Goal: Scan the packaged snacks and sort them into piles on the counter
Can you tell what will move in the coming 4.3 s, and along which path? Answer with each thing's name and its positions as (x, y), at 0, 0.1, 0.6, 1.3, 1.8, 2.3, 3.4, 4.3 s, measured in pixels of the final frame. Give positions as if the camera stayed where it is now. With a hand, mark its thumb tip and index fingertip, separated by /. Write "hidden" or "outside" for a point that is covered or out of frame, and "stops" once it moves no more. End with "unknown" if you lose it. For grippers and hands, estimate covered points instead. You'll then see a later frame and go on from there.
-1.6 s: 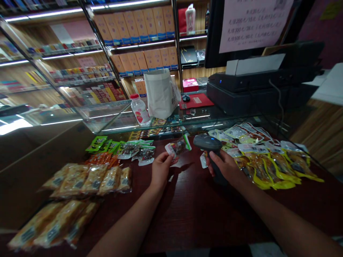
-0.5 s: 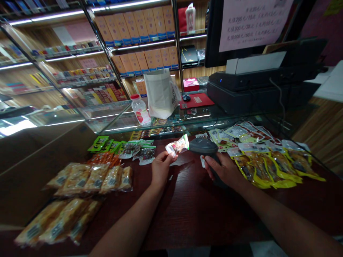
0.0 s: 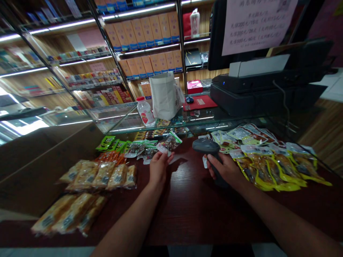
dark gray barcode scanner: (208, 150) (208, 149) (209, 148) (210, 147) (222, 141) (228, 137) (212, 144) (209, 147)
small green-and-white snack packet: (169, 143) (162, 145) (149, 155) (150, 150) stops
small green-and-white snack packet: (204, 138) (204, 138) (204, 138) (204, 138) (204, 138) (207, 139) (204, 159) (179, 143)
left hand: (169, 150)/(166, 153) (162, 151)/(160, 154) (150, 165)/(147, 161) (154, 157)/(152, 153) (174, 158)/(173, 157) (210, 142)/(198, 132) (196, 159)/(193, 155) (175, 148)/(172, 150)
right hand: (207, 155)/(207, 164) (207, 154)/(206, 162) (207, 153)/(206, 160) (209, 152)/(208, 162) (220, 143)/(217, 151) (226, 138)/(223, 143) (206, 157)/(208, 151) (207, 154)/(208, 161)

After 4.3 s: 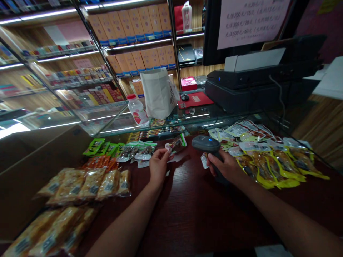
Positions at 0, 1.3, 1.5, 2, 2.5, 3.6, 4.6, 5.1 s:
dark gray barcode scanner: (208, 147) (206, 149) (206, 149) (206, 149) (206, 148) (210, 146) (218, 139) (212, 144)
small green-and-white snack packet: (176, 145) (161, 150) (147, 152) (144, 155) (143, 166) stops
small green-and-white snack packet: (205, 161) (205, 161) (205, 161) (205, 161) (205, 161) (205, 161) (197, 159) (198, 164)
left hand: (172, 150)/(169, 151) (161, 156)/(157, 157) (147, 159)/(145, 157) (140, 159)/(140, 157) unknown
right hand: (206, 155)/(208, 162) (205, 156)/(207, 165) (204, 157)/(207, 165) (205, 156)/(206, 164) (204, 156)/(206, 163) (208, 153)/(207, 160) (211, 147)/(213, 146) (205, 158)/(205, 152)

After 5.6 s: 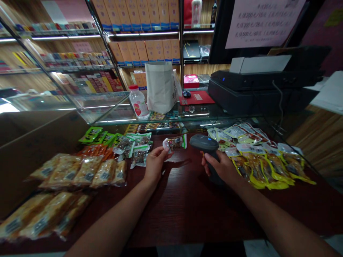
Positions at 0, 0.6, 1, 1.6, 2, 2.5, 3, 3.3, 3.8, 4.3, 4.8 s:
dark gray barcode scanner: (207, 146) (205, 148) (205, 149) (207, 147) (205, 146) (218, 140) (300, 135) (296, 146) (216, 141) (211, 141) (212, 141)
small green-and-white snack packet: (175, 143) (175, 143) (165, 140) (133, 146) (137, 142) stops
yellow-edged snack packet: (240, 165) (240, 165) (240, 165) (240, 165) (240, 165) (240, 165) (240, 165) (246, 165) (190, 152) (181, 144) (181, 142)
left hand: (171, 148)/(169, 149) (171, 148)/(170, 149) (162, 147)/(160, 149) (136, 153)/(138, 146) (143, 153)/(149, 146) (215, 165)/(211, 169) (255, 177)/(249, 177) (248, 169)/(237, 171) (192, 163)/(183, 166) (181, 156)/(175, 160) (179, 155)/(176, 160)
right hand: (203, 154)/(202, 158) (203, 156)/(202, 163) (203, 155)/(202, 162) (204, 153)/(202, 158) (204, 153)/(204, 161) (215, 147)/(212, 153) (296, 151)/(259, 150) (288, 159)/(265, 155) (209, 148)/(209, 150) (207, 147)/(207, 154) (209, 148)/(207, 154)

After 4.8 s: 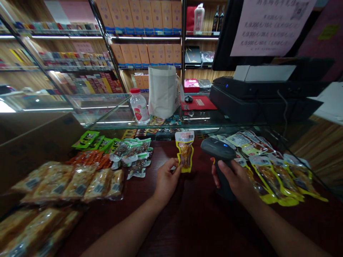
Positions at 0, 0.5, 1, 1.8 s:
yellow-edged snack packet: (185, 151) (183, 152) (165, 158) (164, 157)
left hand: (182, 165)/(179, 171) (180, 165)/(176, 170) (162, 158)/(156, 160) (162, 167)/(157, 161)
right hand: (217, 161)/(214, 166) (218, 160)/(214, 167) (214, 159)/(211, 164) (223, 155)/(216, 158)

